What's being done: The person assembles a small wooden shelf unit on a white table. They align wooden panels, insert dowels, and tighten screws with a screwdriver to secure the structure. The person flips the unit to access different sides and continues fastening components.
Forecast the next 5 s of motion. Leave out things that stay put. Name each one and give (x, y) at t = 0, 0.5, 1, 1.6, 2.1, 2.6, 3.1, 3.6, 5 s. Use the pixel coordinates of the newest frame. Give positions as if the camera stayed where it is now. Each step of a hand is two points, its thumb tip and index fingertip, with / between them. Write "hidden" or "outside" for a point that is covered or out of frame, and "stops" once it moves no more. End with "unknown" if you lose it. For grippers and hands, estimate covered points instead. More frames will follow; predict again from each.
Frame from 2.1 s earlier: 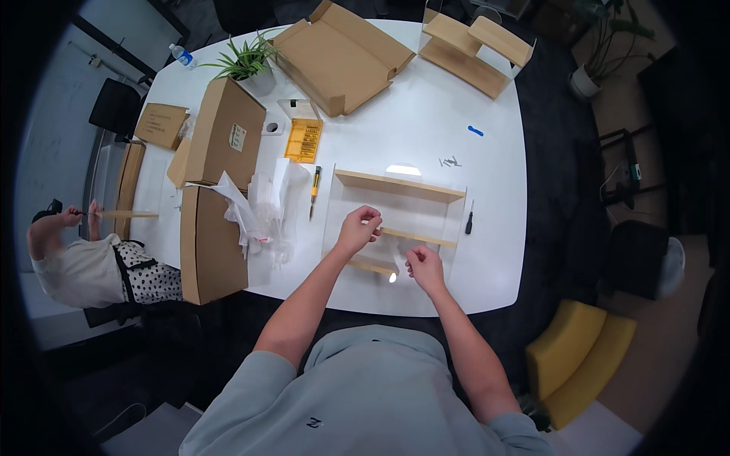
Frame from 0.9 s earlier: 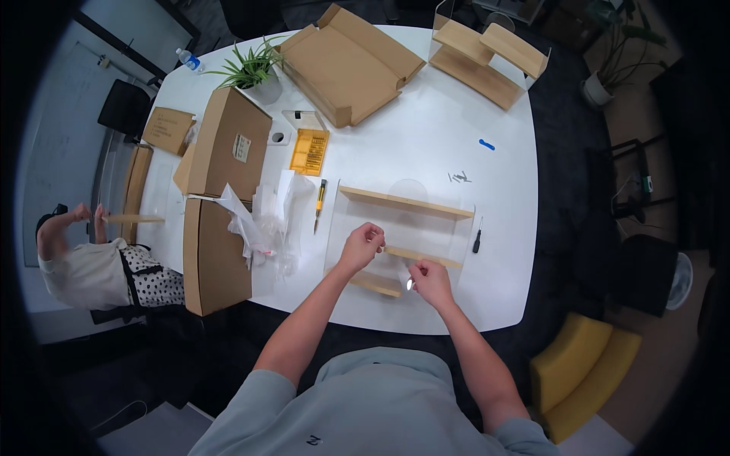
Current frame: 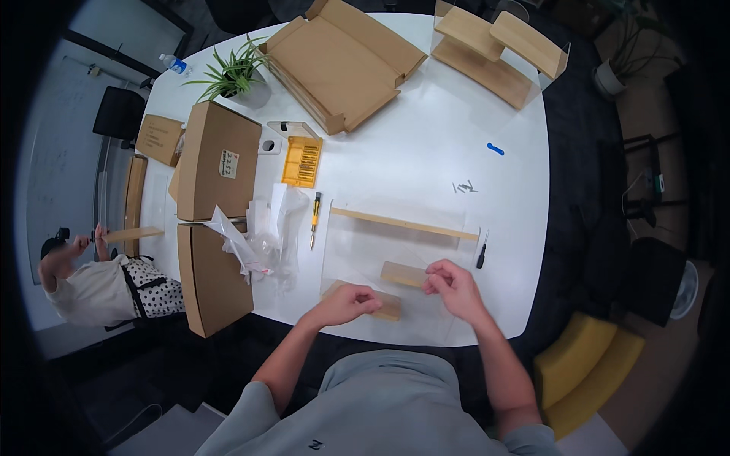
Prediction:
left hand: (376, 299)/(377, 295) (376, 276)/(377, 273) (378, 274)/(379, 271) (379, 278)/(379, 276) (381, 276)/(381, 273) (381, 271)/(383, 269) (382, 270)/(384, 267) (363, 287)/(363, 275) (355, 298)/(359, 287)
right hand: (431, 277)/(427, 276) (386, 223)/(386, 214) (419, 260)/(423, 257) (419, 261)/(419, 262) (418, 257)/(421, 259) (426, 283)/(425, 277) (427, 283)/(427, 277) (405, 307)/(414, 304) (408, 309)/(413, 314)

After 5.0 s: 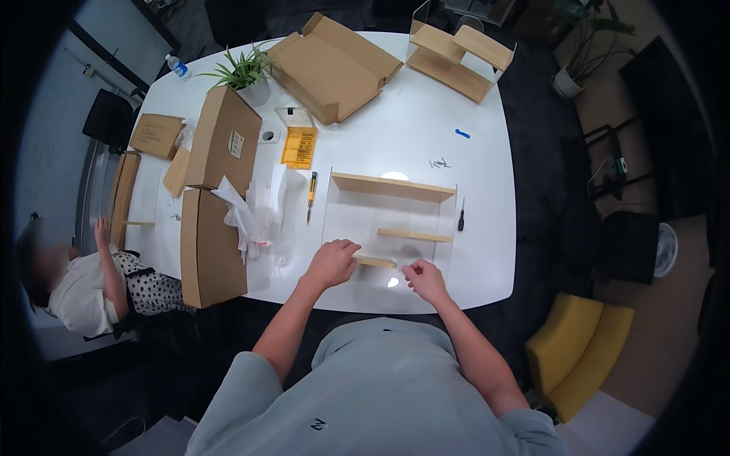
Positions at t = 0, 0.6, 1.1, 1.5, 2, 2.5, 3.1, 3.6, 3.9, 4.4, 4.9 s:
black-handled screwdriver: (462, 218) (462, 218) (462, 218) (462, 218) (462, 218) (462, 218) (462, 218) (464, 221) (470, 218) (421, 183) (411, 181)
small metal screw: hidden hidden hidden (447, 166) (403, 188) (400, 186) (401, 187) (398, 188) (397, 188) (404, 187) (404, 187)
left hand: (354, 258)/(357, 248) (374, 205)/(371, 197) (463, 196)/(469, 194) (442, 142)/(457, 148) (383, 180)/(380, 171) (393, 186)/(398, 182) (396, 189)/(397, 188) (393, 190)/(395, 190) (392, 190)/(394, 189) (398, 187)/(398, 188) (399, 189)/(398, 188)
right hand: (403, 268)/(407, 275) (462, 184)/(466, 182) (446, 173)/(448, 171) (449, 169)/(450, 171) (406, 191)/(410, 194) (406, 190)/(412, 194) (400, 188)/(406, 193) (462, 223)/(472, 226) (465, 220)/(473, 223) (422, 184)/(429, 185) (417, 186)/(420, 186)

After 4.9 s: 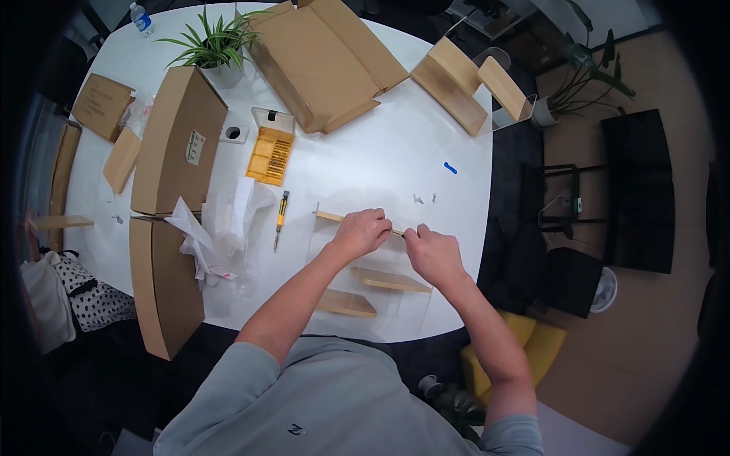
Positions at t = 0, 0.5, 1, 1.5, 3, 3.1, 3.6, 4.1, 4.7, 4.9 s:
left hand: (385, 231)/(384, 231) (387, 229)/(387, 229) (390, 231)/(390, 231) (383, 236)/(386, 205) (375, 247)/(387, 220) stops

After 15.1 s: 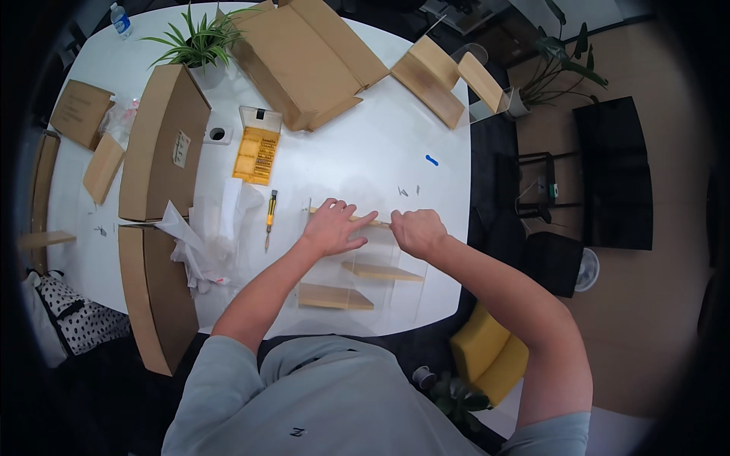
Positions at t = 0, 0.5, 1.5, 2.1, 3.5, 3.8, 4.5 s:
black-handled screwdriver: (392, 225) (397, 224) (390, 224) (400, 228) (390, 226) (399, 217) (402, 207)
right hand: (397, 227)/(406, 229) (402, 224)/(405, 230) (399, 230)/(405, 229) (400, 224)/(408, 236) (395, 235)/(401, 234) (406, 213)/(410, 219) (403, 216)/(402, 210)

